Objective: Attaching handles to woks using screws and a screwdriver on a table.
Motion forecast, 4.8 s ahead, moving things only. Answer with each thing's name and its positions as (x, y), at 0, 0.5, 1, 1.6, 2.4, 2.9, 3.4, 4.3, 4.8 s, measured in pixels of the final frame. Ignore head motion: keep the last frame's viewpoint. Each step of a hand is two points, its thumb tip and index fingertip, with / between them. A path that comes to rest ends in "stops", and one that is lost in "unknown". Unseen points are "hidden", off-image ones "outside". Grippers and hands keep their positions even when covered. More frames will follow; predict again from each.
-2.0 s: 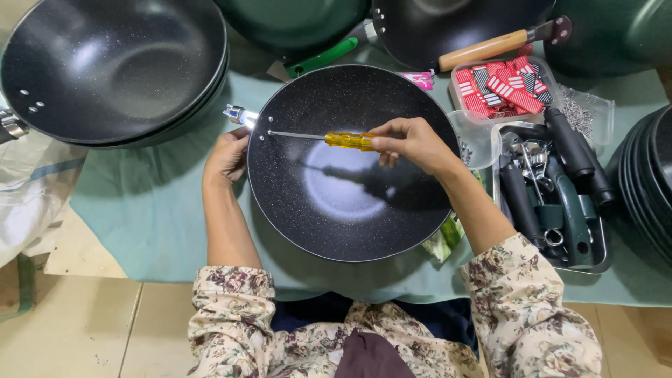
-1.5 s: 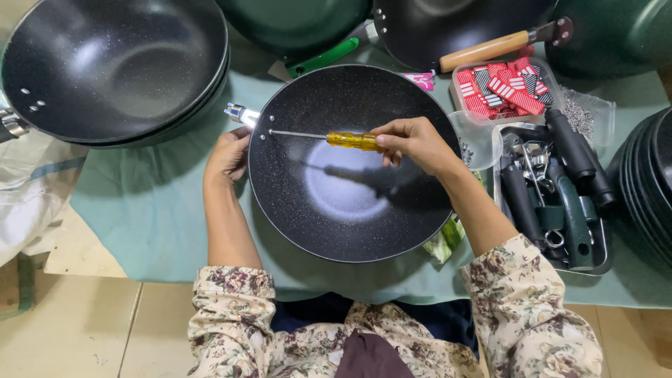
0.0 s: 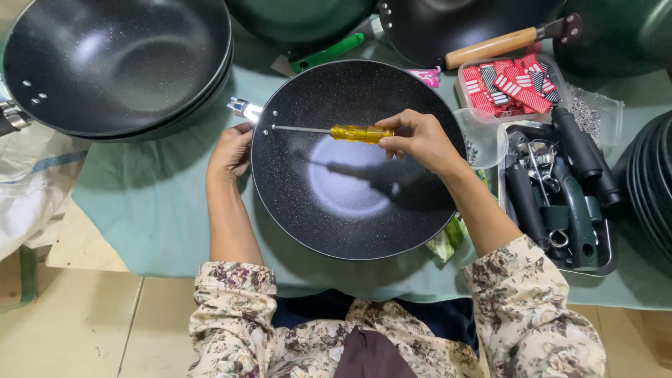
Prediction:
right hand: (380, 143)/(378, 127) (379, 138)/(374, 126) (381, 136)/(377, 125) (382, 137)/(378, 122) (380, 135)/(375, 129) (378, 138)/(378, 126) (377, 149)/(374, 138) (372, 148)/(370, 141) (372, 148)/(369, 141)

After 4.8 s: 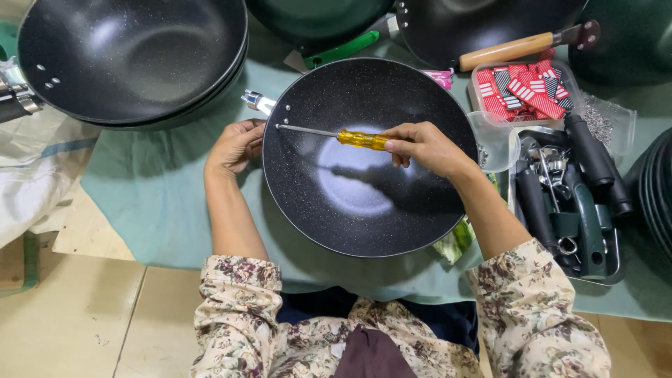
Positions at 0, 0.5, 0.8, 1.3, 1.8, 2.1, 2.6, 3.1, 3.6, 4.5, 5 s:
right hand: (385, 146)/(382, 139) (384, 150)/(379, 131) (388, 149)/(381, 130) (390, 136)/(382, 131) (389, 140)/(385, 128) (393, 130)/(386, 127) (391, 139)/(385, 129) (389, 143)/(384, 124) (391, 133)/(383, 127) stops

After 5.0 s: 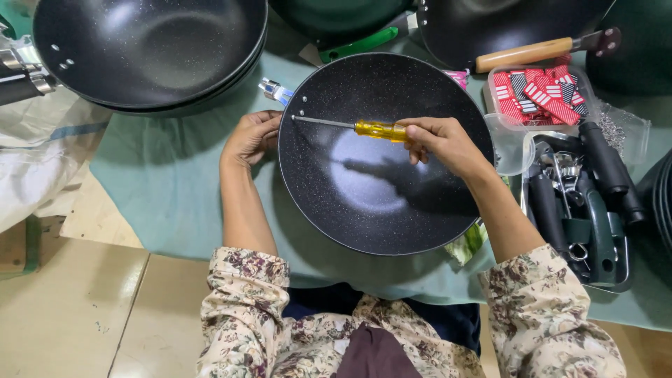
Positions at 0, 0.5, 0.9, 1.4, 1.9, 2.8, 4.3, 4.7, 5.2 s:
black speckled wok: (385, 153) (385, 155) (385, 156) (386, 156) (383, 155) (383, 155) (363, 162) (361, 154) (364, 141)
yellow-handled screwdriver: (375, 129) (373, 131) (373, 128) (374, 131) (389, 126) (519, 276) (519, 249) stops
left hand: (290, 115)/(289, 118) (288, 116)/(287, 116) (287, 114)/(287, 116) (287, 116)/(286, 118) (261, 126)/(260, 116) (512, 269)/(526, 250) (256, 201)/(286, 205) (257, 143)/(265, 118) (300, 95)/(306, 82)
right hand: (407, 132)/(400, 122) (406, 140)/(399, 122) (403, 138)/(398, 121) (402, 139)/(395, 127) (419, 126)/(414, 111) (502, 291)/(521, 287) (469, 182)/(473, 161) (439, 218)/(450, 195) (391, 243)/(394, 215)

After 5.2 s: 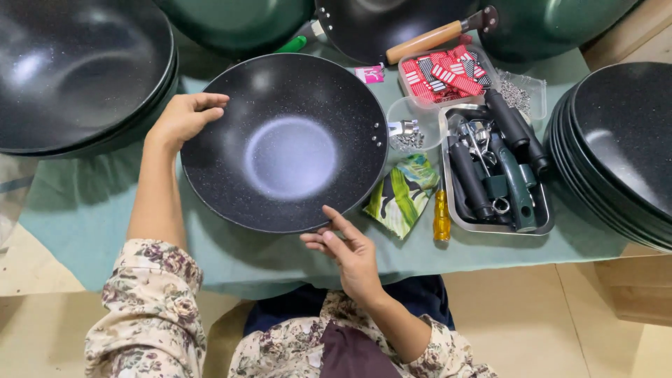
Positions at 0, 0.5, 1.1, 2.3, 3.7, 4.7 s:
black speckled wok: (285, 144) (280, 142) (278, 146) (280, 143) (278, 142) (258, 133)
black cylindrical wok handle: (468, 181) (468, 181) (452, 160) (461, 152) (462, 156) (429, 145)
left hand: (223, 114)/(228, 101) (323, 111)/(335, 99) (429, 152)/(441, 140) (408, 161)/(410, 146) (407, 160)/(408, 144) (384, 148)/(386, 130)
right hand: (327, 234)/(327, 207) (403, 198)/(396, 186) (452, 171)/(457, 144) (485, 151)/(498, 140) (485, 166)/(510, 151) (448, 155)/(474, 136)

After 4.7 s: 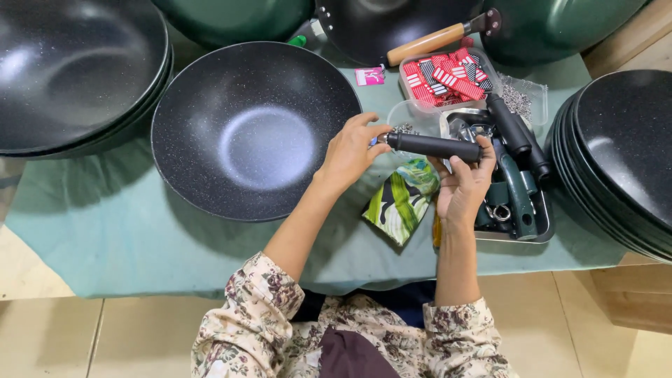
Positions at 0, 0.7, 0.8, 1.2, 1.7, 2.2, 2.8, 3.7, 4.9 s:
black cylindrical wok handle: (434, 147) (423, 142) (423, 145) (424, 142) (424, 144) (425, 142) (424, 143) stops
dark green end cap with eye bolt: (497, 193) (497, 193) (497, 193) (492, 193) (512, 195) (540, 197) (545, 193) (481, 142) (477, 146)
left hand: (387, 149)/(389, 131) (427, 151)/(422, 153) (422, 142)/(424, 149) (414, 140)/(424, 151) (413, 139)/(426, 151) (413, 141)/(425, 150) (414, 142)/(425, 150) (409, 138)/(419, 150) (439, 136)/(451, 139)
right hand: (453, 157)/(480, 138) (445, 158)/(475, 127) (447, 162)/(475, 130) (481, 204)/(504, 182) (470, 199)/(483, 178) (519, 199)/(529, 177) (538, 203)/(530, 181) (481, 154)/(470, 125) (468, 155)/(474, 125)

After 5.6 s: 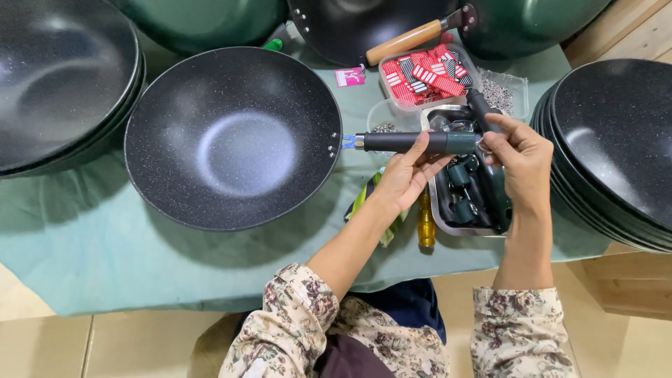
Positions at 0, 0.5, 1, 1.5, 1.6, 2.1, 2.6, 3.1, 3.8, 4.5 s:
left hand: (425, 135)/(435, 139) (425, 134)/(435, 137) (426, 135)/(436, 137) (426, 135)/(437, 136) (426, 135)/(436, 137) (425, 133)/(435, 131) (425, 135)/(434, 134) (421, 128)/(431, 128) (415, 128)/(426, 129) (415, 128)/(425, 128)
right hand: (486, 136)/(485, 124) (486, 132)/(479, 130) (489, 147)/(492, 135) (484, 150)/(490, 136) (485, 148)/(489, 138) (484, 137)/(482, 138) (486, 131)/(482, 128) (476, 137)/(476, 129) (475, 141)/(479, 125) (478, 120)/(472, 126)

